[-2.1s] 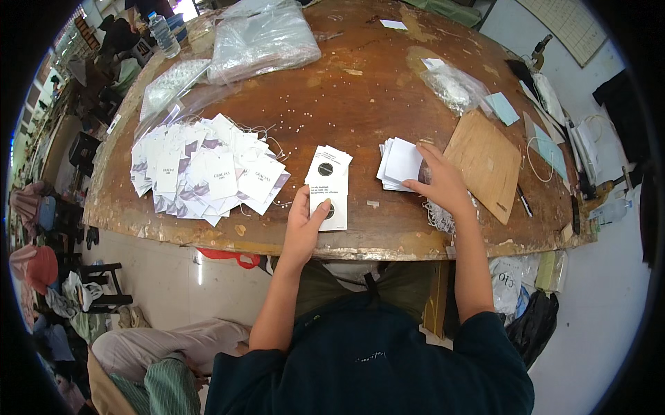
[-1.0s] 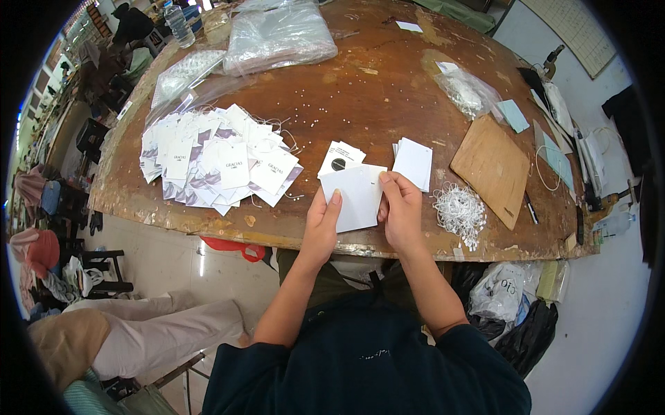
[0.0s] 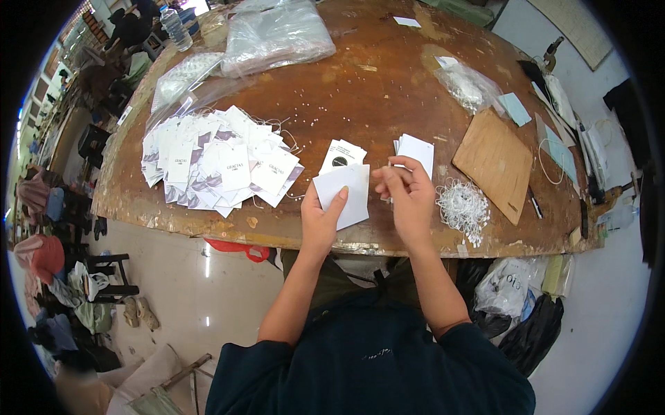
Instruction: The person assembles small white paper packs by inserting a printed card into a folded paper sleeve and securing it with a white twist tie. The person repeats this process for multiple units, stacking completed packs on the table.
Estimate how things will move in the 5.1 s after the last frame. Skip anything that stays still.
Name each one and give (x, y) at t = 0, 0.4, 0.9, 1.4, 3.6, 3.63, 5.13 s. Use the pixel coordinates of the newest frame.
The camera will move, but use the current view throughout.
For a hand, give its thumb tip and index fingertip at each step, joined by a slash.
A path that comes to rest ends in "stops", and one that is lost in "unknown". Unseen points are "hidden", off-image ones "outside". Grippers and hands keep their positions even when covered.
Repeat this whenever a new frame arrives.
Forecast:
white paper tag with purple print: (341, 195) (338, 197) (342, 200) (264, 175) hidden hidden hidden
printed card with black circle: (341, 159) (341, 159) (341, 159) (341, 159) (283, 168) (285, 168) (381, 177)
white paper tag with purple print: (417, 154) (417, 154) (417, 154) (417, 154) (417, 153) (419, 153) (363, 190)
white string tie: (382, 169) (361, 171) (365, 181) hidden hidden hidden hidden
left hand: (344, 189)/(339, 176) (342, 191)/(336, 182) (338, 206)/(349, 186) (260, 180)/(261, 160) (289, 168)/(276, 158) (290, 168)/(281, 160) (351, 188)/(360, 184)
right hand: (386, 168)/(384, 167) (359, 176)/(362, 178) (359, 178)/(359, 181) (412, 139)/(417, 141) (416, 176)/(424, 152) (416, 175)/(425, 151) (376, 172)/(372, 173)

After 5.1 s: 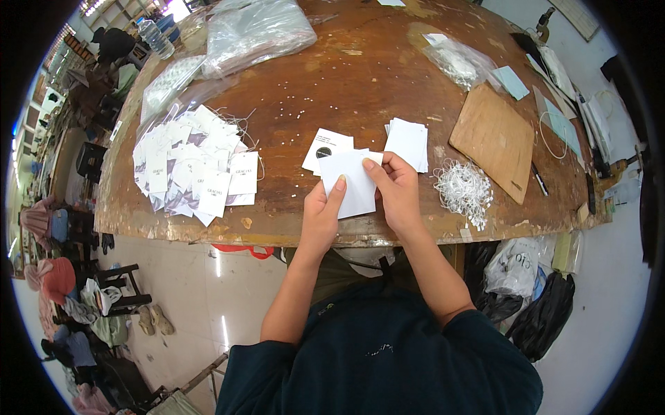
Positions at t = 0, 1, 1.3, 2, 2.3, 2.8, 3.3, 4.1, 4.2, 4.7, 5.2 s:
printed card with black circle: (370, 166) (357, 188) (359, 190) (375, 206) (403, 221) (365, 202) (329, 183) (335, 187) (336, 188) (340, 190) hidden
white paper tag with purple print: (348, 184) (334, 196) (335, 198) (347, 212) (377, 221) (380, 219) (323, 210) (333, 206) (333, 206) (327, 199) (239, 172)
white string tie: hidden (454, 172) (446, 159) (394, 171) (355, 168) (389, 204) stops
white string tie: hidden hidden hidden hidden hidden hidden (439, 168) (353, 181) (353, 181) (360, 192) hidden
left hand: (341, 179)/(352, 174) (330, 186)/(332, 176) (333, 187)/(333, 177) (346, 205)/(351, 186) (375, 217)/(381, 192) (378, 218)/(382, 203) (320, 200)/(316, 180) (334, 201)/(334, 193) (334, 201)/(334, 194) (333, 211)/(343, 193) (258, 173)/(244, 158)
right hand: (366, 160)/(362, 162) (453, 174)/(455, 175) (447, 167)/(451, 173) (398, 162)/(394, 166) (376, 173)/(371, 178) (473, 124)/(468, 125) (441, 168)/(439, 172) (355, 188)/(356, 189) (354, 188)/(355, 189) (355, 187)/(351, 192) (400, 145)/(410, 127)

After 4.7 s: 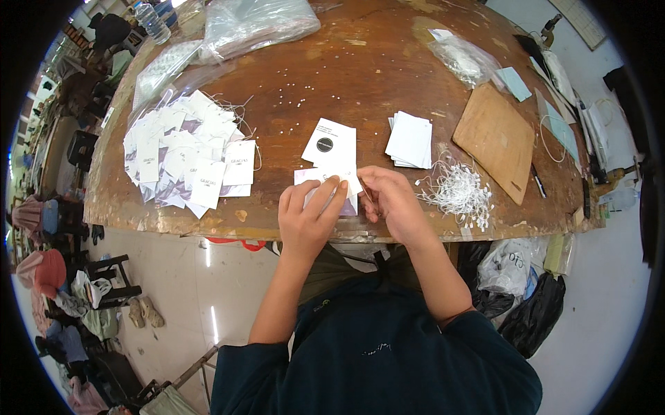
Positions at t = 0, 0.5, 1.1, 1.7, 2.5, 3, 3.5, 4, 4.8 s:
white paper tag with purple print: (328, 193) (234, 162) hidden hidden hidden hidden hidden hidden hidden
printed card with black circle: (326, 142) (326, 142) (325, 138) (331, 160) (366, 155) (370, 161) (350, 170) (386, 196) hidden
white paper tag with purple print: (409, 138) (408, 138) (409, 135) (372, 153) (342, 180) (344, 183) (327, 185) (362, 207) (344, 190)
white string tie: (405, 203) (405, 203) (405, 203) (405, 203) hidden hidden (402, 190) (395, 184) (379, 172)
left hand: (333, 205)/(345, 186) (255, 163)/(240, 147) (328, 153)/(308, 130) (322, 160)/(328, 143) (328, 170)/(339, 159) (335, 174)/(341, 161) (321, 179)/(320, 165) (351, 195)/(360, 180) (338, 186)/(337, 172)
right hand: (358, 181)/(352, 186) (404, 139)/(415, 121) (400, 160)/(412, 130) (374, 188)/(380, 144) (367, 155)/(358, 153) (364, 157)/(358, 159) (387, 214)/(383, 204) (368, 183)/(365, 167) (377, 172)/(376, 172)

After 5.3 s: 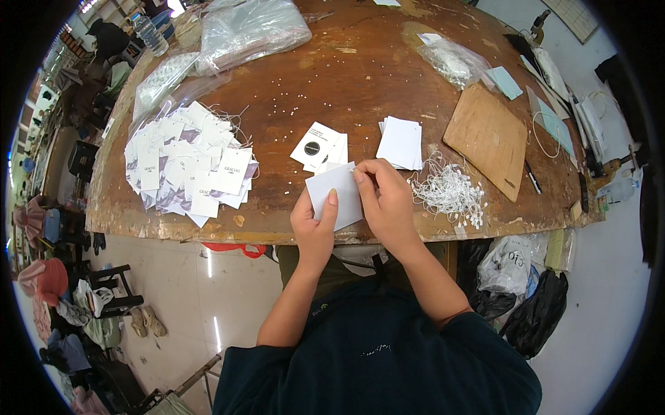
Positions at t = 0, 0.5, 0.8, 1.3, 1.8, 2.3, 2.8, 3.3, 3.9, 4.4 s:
printed card with black circle: (315, 145) (315, 145) (315, 145) (315, 145) (316, 141) (323, 147) (343, 138) (366, 151) (370, 155) (347, 168)
white paper tag with purple print: (400, 141) (400, 141) (400, 141) (398, 141) (399, 141) (383, 145) (336, 171) (338, 173) (343, 181) (324, 186)
left hand: (331, 193)/(330, 183) (339, 204)/(340, 186) (326, 206)/(338, 194) (282, 153)/(262, 135) (321, 155)/(304, 134) (321, 153)/(319, 135) (332, 169)/(331, 153) (334, 173)/(333, 159) (337, 176)/(333, 161) (317, 178)/(312, 167)
right hand: (357, 175)/(359, 174) (355, 171)/(351, 173) (369, 149)/(368, 159) (393, 167)/(403, 129) (392, 167)/(401, 138) (382, 174)/(388, 141) (349, 176)/(355, 143) (361, 154)/(355, 157) (362, 159)/(353, 160) (394, 185)/(392, 177)

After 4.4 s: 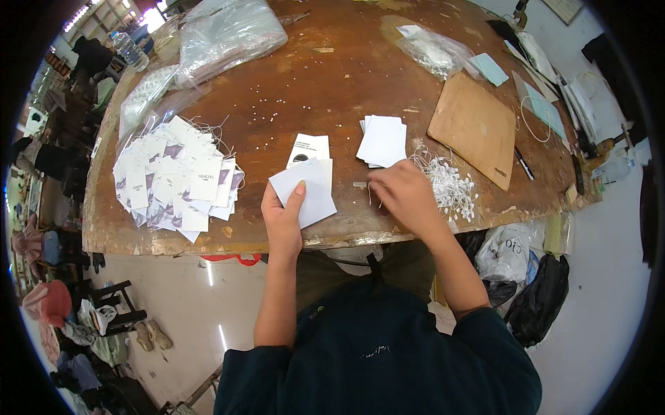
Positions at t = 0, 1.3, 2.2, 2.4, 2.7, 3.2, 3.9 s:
printed card with black circle: (325, 173) (336, 176) (300, 193) hidden hidden hidden hidden
white paper tag with purple print: (304, 193) (312, 197) (288, 205) (215, 178) hidden hidden hidden
printed card with black circle: (306, 153) (306, 153) (306, 153) (306, 153) (293, 160) (288, 168) (301, 183)
white string tie: (370, 191) (343, 172) (342, 166) hidden hidden hidden hidden
left hand: (300, 184)/(295, 173) (312, 187)/(308, 176) (296, 213)/(306, 201) (239, 189)/(228, 166) (266, 188)/(248, 166) (279, 178)/(276, 162) (301, 186)/(304, 175)
right hand: (379, 184)/(376, 177) (349, 175)/(348, 177) (360, 139)/(362, 151) (338, 146)/(348, 138) (309, 185)/(314, 150) (312, 192)/(311, 158) (383, 164)/(388, 135)

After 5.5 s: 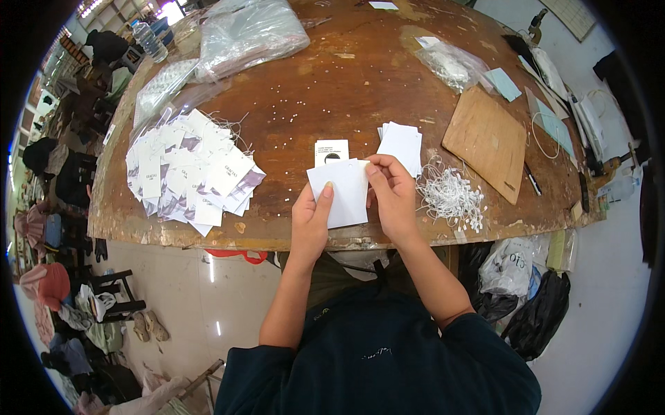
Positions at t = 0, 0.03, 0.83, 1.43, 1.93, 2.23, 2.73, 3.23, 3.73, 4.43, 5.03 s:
printed card with black circle: (362, 167) (362, 167) (364, 164) (352, 178) (354, 183) (360, 185) (365, 183) (363, 182) (353, 169) (339, 193) hidden
white paper tag with purple print: (339, 193) (339, 193) (339, 190) (331, 189) (330, 193) (336, 193) (341, 194) (335, 197) (333, 196) (324, 205) (238, 173)
white string tie: hidden hidden hidden (408, 188) (439, 172) (433, 164) (418, 169) (396, 178) (358, 172) (364, 170) hidden
left hand: (328, 184)/(337, 175) (327, 184)/(337, 175) (328, 183)/(334, 171) (323, 183)/(322, 173) (325, 188)/(322, 173) (331, 186)/(329, 174) (337, 187)/(335, 176) (335, 189)/(333, 180) (337, 191)/(334, 181) (326, 209)/(335, 201) (282, 179)/(273, 165)
right hand: (368, 166)/(363, 164) (367, 166)/(363, 163) (357, 164)/(362, 156) (414, 198)/(414, 186) (442, 172)/(435, 164) (444, 165)/(446, 160) (422, 165)/(423, 162) (401, 159)/(394, 161) (362, 176)/(363, 176) (371, 148)/(372, 157) (340, 181)/(338, 149)

